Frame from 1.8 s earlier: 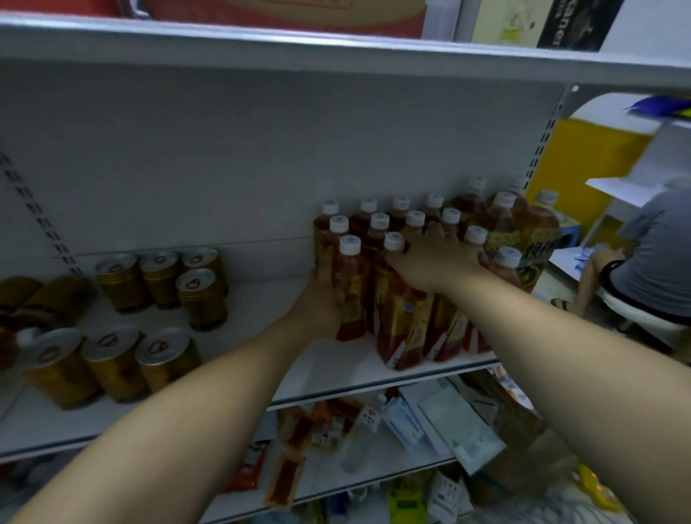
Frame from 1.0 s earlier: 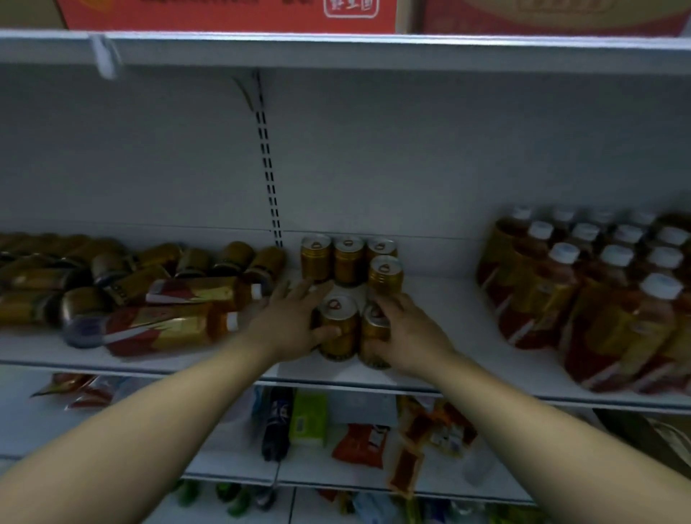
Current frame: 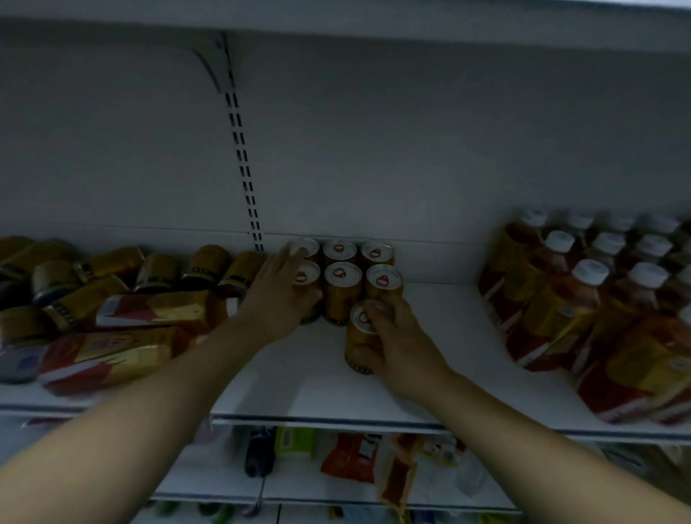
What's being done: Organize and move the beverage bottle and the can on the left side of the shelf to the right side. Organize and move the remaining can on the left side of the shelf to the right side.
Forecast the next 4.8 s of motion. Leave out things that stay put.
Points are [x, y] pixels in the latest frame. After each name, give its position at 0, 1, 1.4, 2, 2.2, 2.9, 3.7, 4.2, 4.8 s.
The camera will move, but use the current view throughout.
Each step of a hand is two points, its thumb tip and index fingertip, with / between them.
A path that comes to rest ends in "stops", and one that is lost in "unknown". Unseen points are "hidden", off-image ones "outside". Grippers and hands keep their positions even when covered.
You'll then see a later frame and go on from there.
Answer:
gold drink can: [365, 337] [305, 321] stops
small amber drink bottle with white cap: [110, 359] [139, 360] [182, 339] [334, 367] [389, 363] [649, 411] outside [526, 371] [466, 274]
small amber drink bottle with white cap: [162, 310] [162, 310] [162, 310] [211, 320] [243, 346] [475, 351] [591, 357] stops
left hand: [320, 287]/[301, 245] [129, 390]/[115, 318] [193, 389]/[187, 325] [210, 348]/[205, 294] [264, 365]/[237, 313] [496, 392]/[449, 323] [597, 410]/[549, 325] [411, 395]/[386, 348] [423, 403]/[387, 347]
right hand: [353, 344]/[363, 292] [184, 358]/[202, 336] [172, 326]/[183, 313] [323, 347]/[360, 314] [372, 343]/[403, 317] [602, 385]/[647, 352] [674, 409]/outside [498, 360]/[521, 319] [444, 268]/[474, 245]

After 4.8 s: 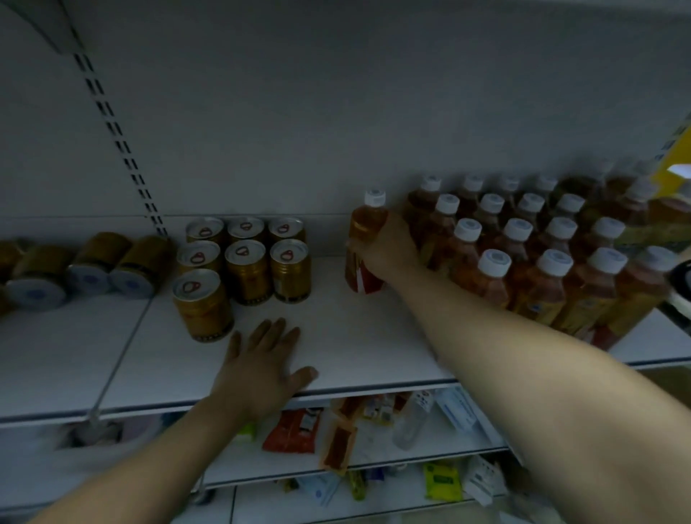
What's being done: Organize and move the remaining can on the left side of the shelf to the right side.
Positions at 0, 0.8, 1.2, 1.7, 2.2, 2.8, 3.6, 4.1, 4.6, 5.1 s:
small amber drink bottle with white cap: [367, 243] [388, 227] stops
gold drink can: outside outside outside outside outside outside [88, 363] [196, 343] [200, 343] [187, 352]
gold drink can: outside outside outside outside outside outside [194, 351] [247, 310] [242, 300] [242, 294]
left hand: [319, 370]/[298, 322] [397, 260]/[369, 222] [392, 265]/[353, 226] [130, 352]/[102, 297] outside outside [88, 402]/[85, 317] [200, 385]/[195, 290] [205, 376]/[198, 288] [150, 357]/[133, 272]
right hand: [344, 239]/[377, 214] [423, 235]/[433, 192] [411, 234]/[432, 187] [178, 259]/[203, 199] outside outside [149, 364]/[202, 305] [218, 333]/[234, 287] [209, 319]/[240, 263] [197, 276]/[218, 239]

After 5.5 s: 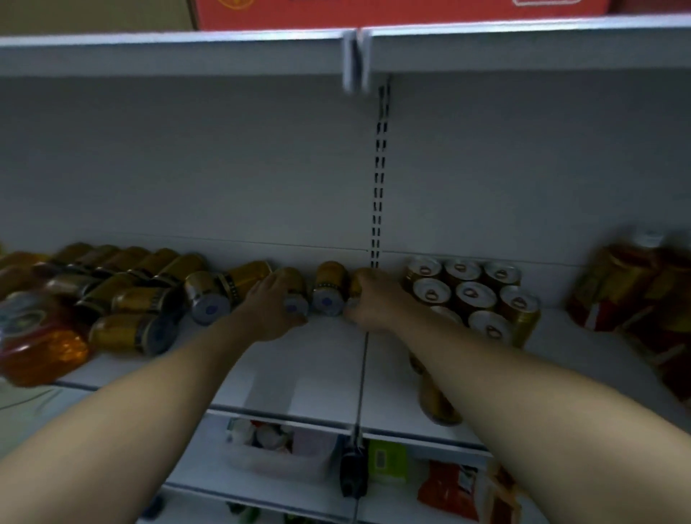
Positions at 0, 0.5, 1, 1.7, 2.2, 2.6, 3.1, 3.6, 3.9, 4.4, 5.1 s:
gold drink can: [290, 292] [283, 316] [365, 297] [537, 348] [511, 394] [503, 391] stops
gold drink can: [361, 290] [354, 331] [481, 288] [547, 360] [542, 352] [527, 350] [537, 343] stops
gold drink can: [329, 287] [329, 287] [329, 287] [329, 287] [329, 287] [329, 287] [329, 287] [329, 287] [311, 286] [299, 327] [483, 273]
gold drink can: [206, 296] [206, 296] [206, 296] [206, 296] [206, 296] [206, 296] [206, 296] [206, 296] [205, 292] [212, 329] [344, 284]
left hand: [307, 316]/[289, 270] [299, 317]/[278, 287] [377, 276]/[346, 253] [573, 363]/[538, 282] [532, 404]/[511, 338] [513, 407]/[494, 327] [497, 368]/[455, 303] [242, 313]/[223, 284] [228, 324]/[217, 295] [208, 321]/[211, 300] [355, 305]/[328, 233]
right hand: [343, 307]/[358, 282] [322, 328]/[364, 287] [455, 285]/[506, 238] [534, 380]/[533, 347] [524, 376]/[521, 318] [504, 363]/[521, 301] [496, 313]/[498, 277] [323, 306]/[343, 278] [282, 326]/[301, 274] [262, 336]/[294, 292] [448, 263]/[512, 217]

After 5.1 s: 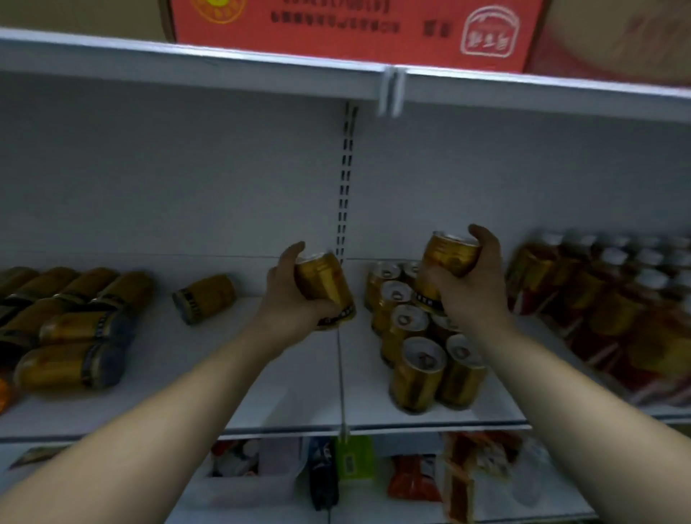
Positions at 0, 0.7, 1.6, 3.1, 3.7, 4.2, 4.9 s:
gold drink can: [446, 270] [506, 367] stops
gold drink can: [324, 290] [435, 304] [390, 246] hidden hidden [391, 248] [391, 248]
gold drink can: [70, 366] [70, 366] hidden [63, 368] [144, 362] [216, 332] [448, 280]
large energy drink bottle with lightning logo: hidden hidden hidden outside outside [15, 395] [335, 276]
left hand: [342, 307]/[308, 241] [461, 326]/[432, 275] [405, 267]/[382, 226] outside outside [12, 398]/outside [349, 292]/[330, 275]
right hand: [422, 262]/[468, 221] [501, 374]/[517, 332] [450, 333]/[455, 295] [42, 405]/[51, 331] [108, 391]/[145, 339] [181, 342]/[204, 298] [429, 276]/[452, 243]

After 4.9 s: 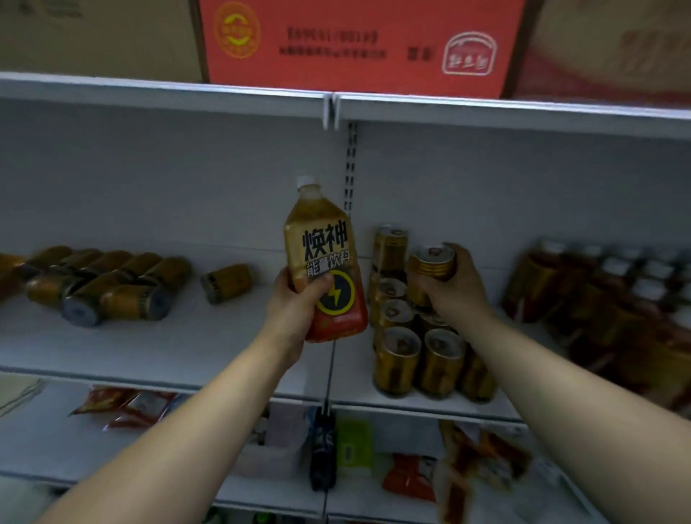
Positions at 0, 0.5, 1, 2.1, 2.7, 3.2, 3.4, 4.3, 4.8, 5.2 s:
gold drink can: [431, 277] [439, 262] [422, 251] stops
large energy drink bottle with lightning logo: [324, 265] [399, 255] [408, 252] [633, 251] outside outside outside outside outside outside
left hand: [331, 278]/[319, 262] [398, 276]/[383, 251] [412, 275]/[385, 247] [629, 275]/[599, 246] outside outside outside outside outside outside
right hand: [408, 270]/[436, 243] [422, 264]/[429, 259] [410, 257]/[419, 238] [685, 293]/[688, 284] outside outside outside outside stops

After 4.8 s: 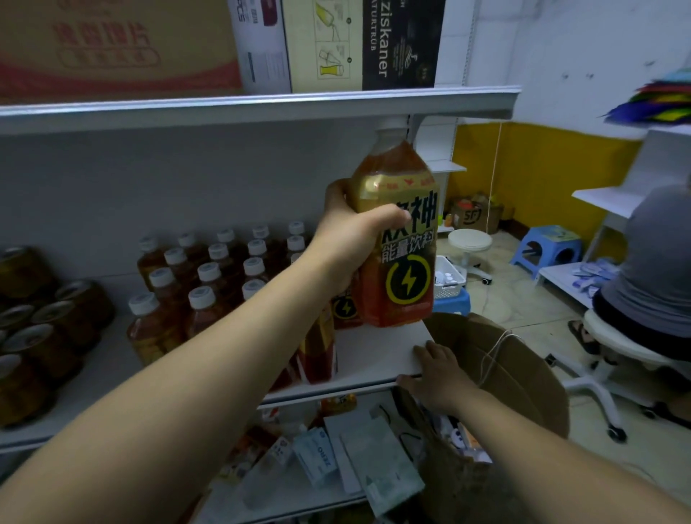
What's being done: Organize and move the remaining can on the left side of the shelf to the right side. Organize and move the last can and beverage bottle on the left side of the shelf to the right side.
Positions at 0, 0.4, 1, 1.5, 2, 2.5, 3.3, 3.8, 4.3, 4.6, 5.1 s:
large energy drink bottle with lightning logo: [394, 232] [394, 242] [370, 274] [363, 298] [357, 299] [355, 299] hidden hidden hidden hidden hidden
left hand: [411, 217]/[368, 185] [413, 216]/[388, 194] [377, 276]/[380, 239] [371, 305]/[363, 257] [337, 296]/[313, 240] [324, 286]/[302, 239] outside outside outside outside outside
right hand: [396, 372]/[414, 340] [397, 373]/[415, 341] [397, 372]/[413, 341] [396, 373]/[412, 343] [348, 322]/[378, 264] [327, 275]/[360, 226] outside outside outside outside outside

